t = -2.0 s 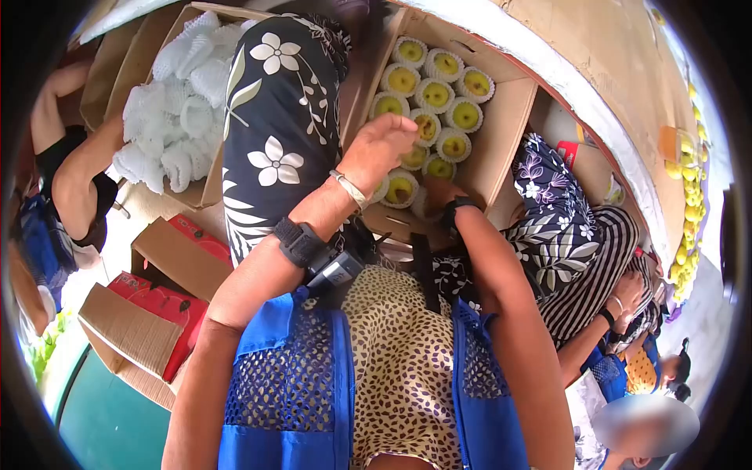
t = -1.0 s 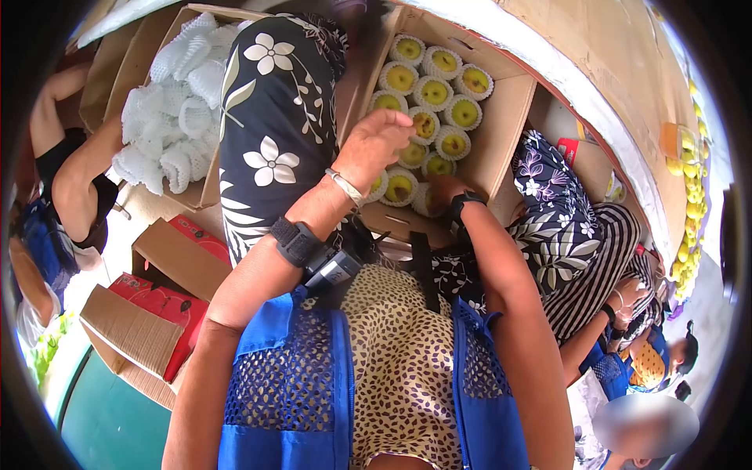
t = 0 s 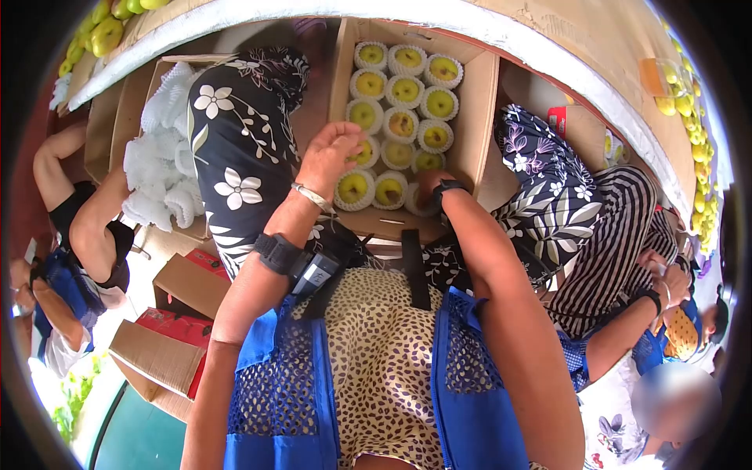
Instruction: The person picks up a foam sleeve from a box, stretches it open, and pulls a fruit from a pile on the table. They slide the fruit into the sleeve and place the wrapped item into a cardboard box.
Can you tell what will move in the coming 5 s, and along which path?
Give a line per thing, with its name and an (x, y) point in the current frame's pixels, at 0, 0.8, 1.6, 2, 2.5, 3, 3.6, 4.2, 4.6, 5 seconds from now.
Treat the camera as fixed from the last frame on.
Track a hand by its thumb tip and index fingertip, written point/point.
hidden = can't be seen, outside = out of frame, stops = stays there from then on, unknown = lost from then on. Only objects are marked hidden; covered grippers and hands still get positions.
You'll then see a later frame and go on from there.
left hand: (352, 134)/(358, 130) (357, 141)/(359, 136) (363, 143)/(365, 139) (363, 144)/(365, 139) (364, 145)/(365, 140) (366, 145)/(370, 140) (369, 147)/(370, 141) stops
right hand: (422, 205)/(423, 183) (428, 196)/(429, 184) (428, 201)/(430, 183) (428, 191)/(428, 181) (423, 200)/(426, 183) (427, 200)/(425, 181) (391, 167)/(409, 145) (386, 161)/(407, 141) (387, 166)/(399, 140) (387, 167)/(400, 133)

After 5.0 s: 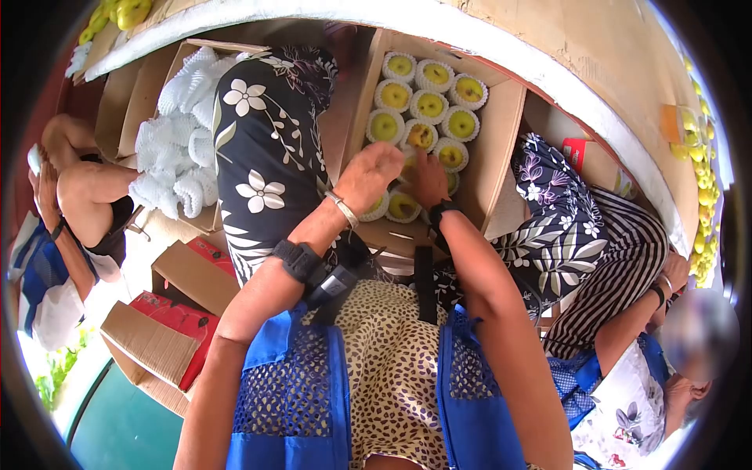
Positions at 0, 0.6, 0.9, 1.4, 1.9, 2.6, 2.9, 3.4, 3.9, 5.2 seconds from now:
white foam net sleeve: hidden hidden hidden hidden hidden (196, 191) (196, 191) (196, 191) (200, 189) (373, 229)
left hand: (399, 162)/(400, 159) (395, 166)/(397, 159) (397, 167)/(398, 159) (397, 167)/(399, 161) (395, 167)/(397, 160) (186, 200)/(162, 197) (205, 213)/(184, 208) (189, 197)/(184, 193) (202, 208)/(188, 194) (370, 210)/(372, 209)
right hand: (404, 181)/(420, 148) (413, 169)/(433, 160) (408, 170)/(428, 158) (410, 169)/(424, 156) (463, 130)/(462, 131) (557, 156)/(549, 146) (555, 155)/(547, 145) (546, 153)/(540, 143) (543, 154)/(537, 144) (390, 212)/(387, 199)

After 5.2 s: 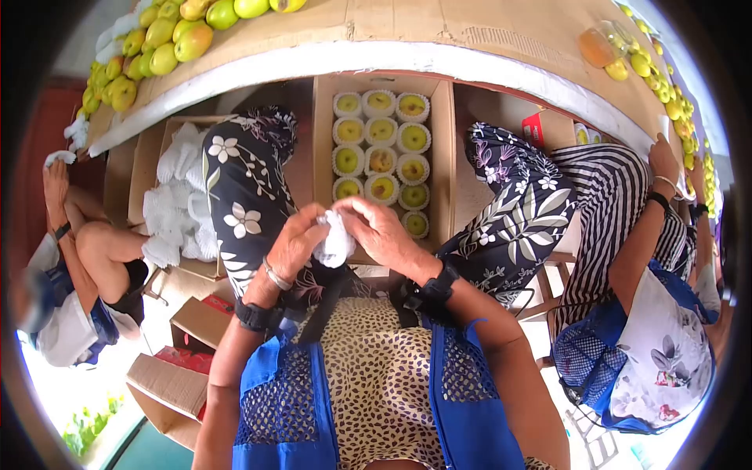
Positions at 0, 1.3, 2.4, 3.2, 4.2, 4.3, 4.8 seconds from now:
white foam net sleeve: (334, 239) (321, 216) (343, 192) (330, 179) (341, 185) (340, 187) (326, 192)
left hand: (329, 224)/(332, 224) (311, 190)/(310, 188) (328, 203)/(330, 187) (321, 197)/(304, 174) (320, 197)/(296, 165) (316, 195)/(296, 166) (310, 191)/(293, 168)
right hand: (342, 219)/(339, 210) (334, 222)/(328, 212) (356, 179)/(358, 174) (372, 160)/(372, 158) (362, 167)/(364, 165) (357, 172)/(357, 173) (341, 202)/(342, 196)

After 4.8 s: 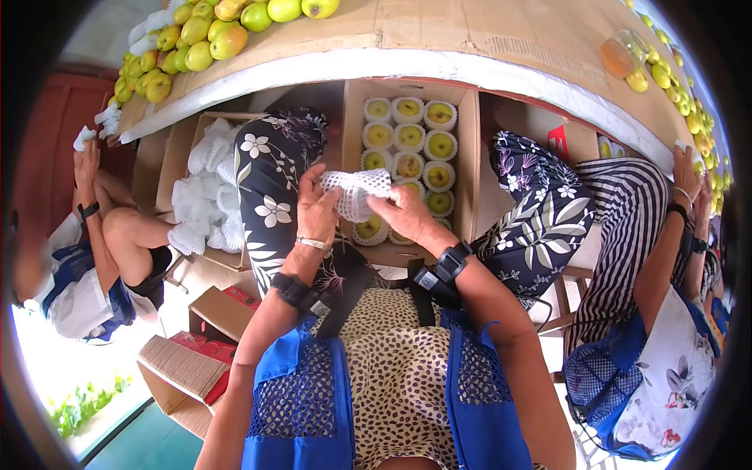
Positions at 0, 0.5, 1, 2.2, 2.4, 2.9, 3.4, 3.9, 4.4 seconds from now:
white foam net sleeve: (356, 192) (375, 184) (378, 183) (344, 199) (358, 207) (349, 215) (282, 199) (235, 203) (221, 195)
yellow-green apple: (284, 8) (284, 8) (284, 8) (284, 8) (284, 8) (284, 8) (284, 8) (284, 8) outside
left hand: (340, 190)/(324, 167) (333, 178)/(328, 165) (348, 192)/(334, 163) (331, 184)/(343, 177) (356, 192)/(367, 185) (355, 208)/(338, 163) (243, 177)/(243, 176) (211, 178)/(206, 175) (233, 196)/(209, 186)
right hand: (370, 202)/(371, 197) (391, 170)/(390, 174) (406, 160)/(405, 159) (356, 215)/(352, 206) (353, 238)/(349, 224) (358, 245)/(353, 244) (315, 219)/(321, 227) (287, 11)/outside (248, 14)/outside

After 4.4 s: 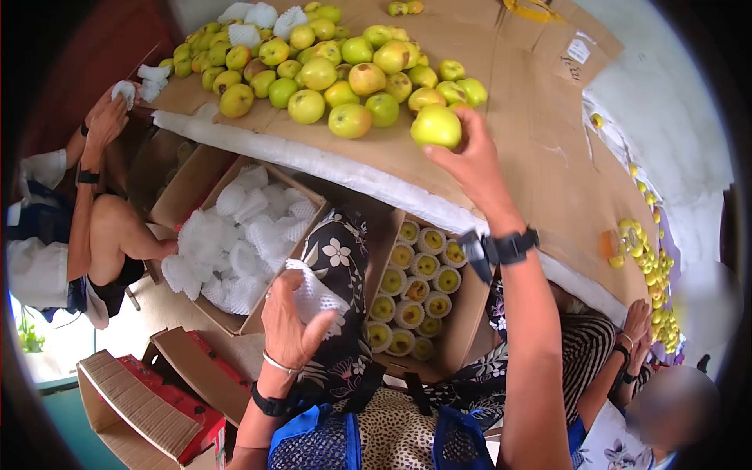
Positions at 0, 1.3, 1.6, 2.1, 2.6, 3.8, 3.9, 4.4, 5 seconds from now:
white foam net sleeve: (314, 295) (434, 294) (437, 295) (457, 306) (463, 308) (445, 305) (444, 305) (450, 301) (459, 309)
yellow-green apple: (436, 128) (454, 321) (442, 326) (457, 317) (457, 318) (428, 308) (427, 305) (435, 309) (450, 315)
left hand: (329, 303)/(300, 278) (433, 307)/(432, 302) (433, 300)/(426, 305) (450, 319)/(443, 316) (452, 317)/(449, 301) (438, 307)/(429, 284) (432, 306)/(429, 289) (445, 319)/(439, 289) (444, 324)/(450, 301)
right hand: (432, 143)/(449, 112) (468, 334)/(457, 310) (453, 336)/(446, 312) (451, 331)/(468, 302) (448, 330)/(471, 308) (539, 328)/(504, 302) (539, 329)/(505, 302) (536, 328)/(495, 305) (451, 333)/(467, 304)

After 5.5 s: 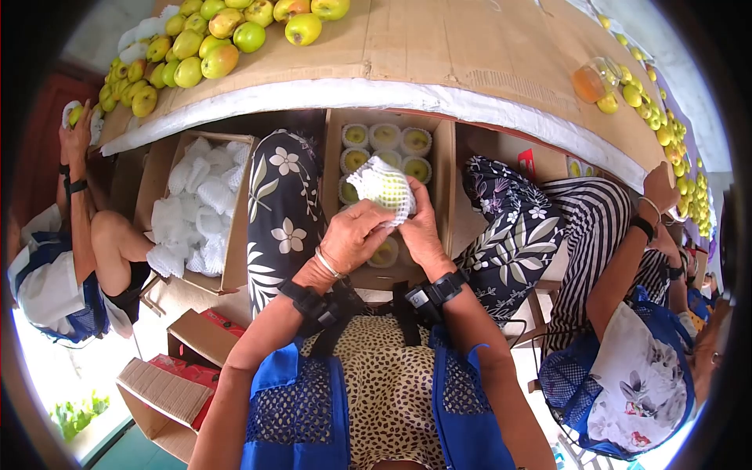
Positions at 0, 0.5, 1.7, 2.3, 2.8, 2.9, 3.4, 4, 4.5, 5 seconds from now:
white foam net sleeve: (383, 189) (375, 224) (369, 223) (371, 226) (371, 216) (371, 214) (366, 214) (369, 224) (373, 255) (360, 235)
yellow-green apple: (385, 194) (371, 216) (363, 218) (366, 221) (365, 215) (363, 213) (361, 215) (370, 223) (378, 243) (361, 228)
left hand: (387, 230)/(393, 216) (363, 187)/(371, 176) (342, 188)/(366, 184) (346, 186)/(371, 186) (342, 188)/(363, 185) (342, 190)/(360, 184) (335, 181)/(357, 187) (357, 195)/(371, 204) (376, 226)/(384, 232) (347, 201)/(375, 201)
right hand: (381, 214)/(396, 180) (374, 231)/(373, 199) (375, 229)/(377, 205) (382, 227)/(377, 206) (382, 212)/(386, 204) (389, 206)/(388, 200) (383, 220)/(383, 210) (370, 232)/(377, 199) (375, 249)/(383, 223) (387, 217)/(381, 212)

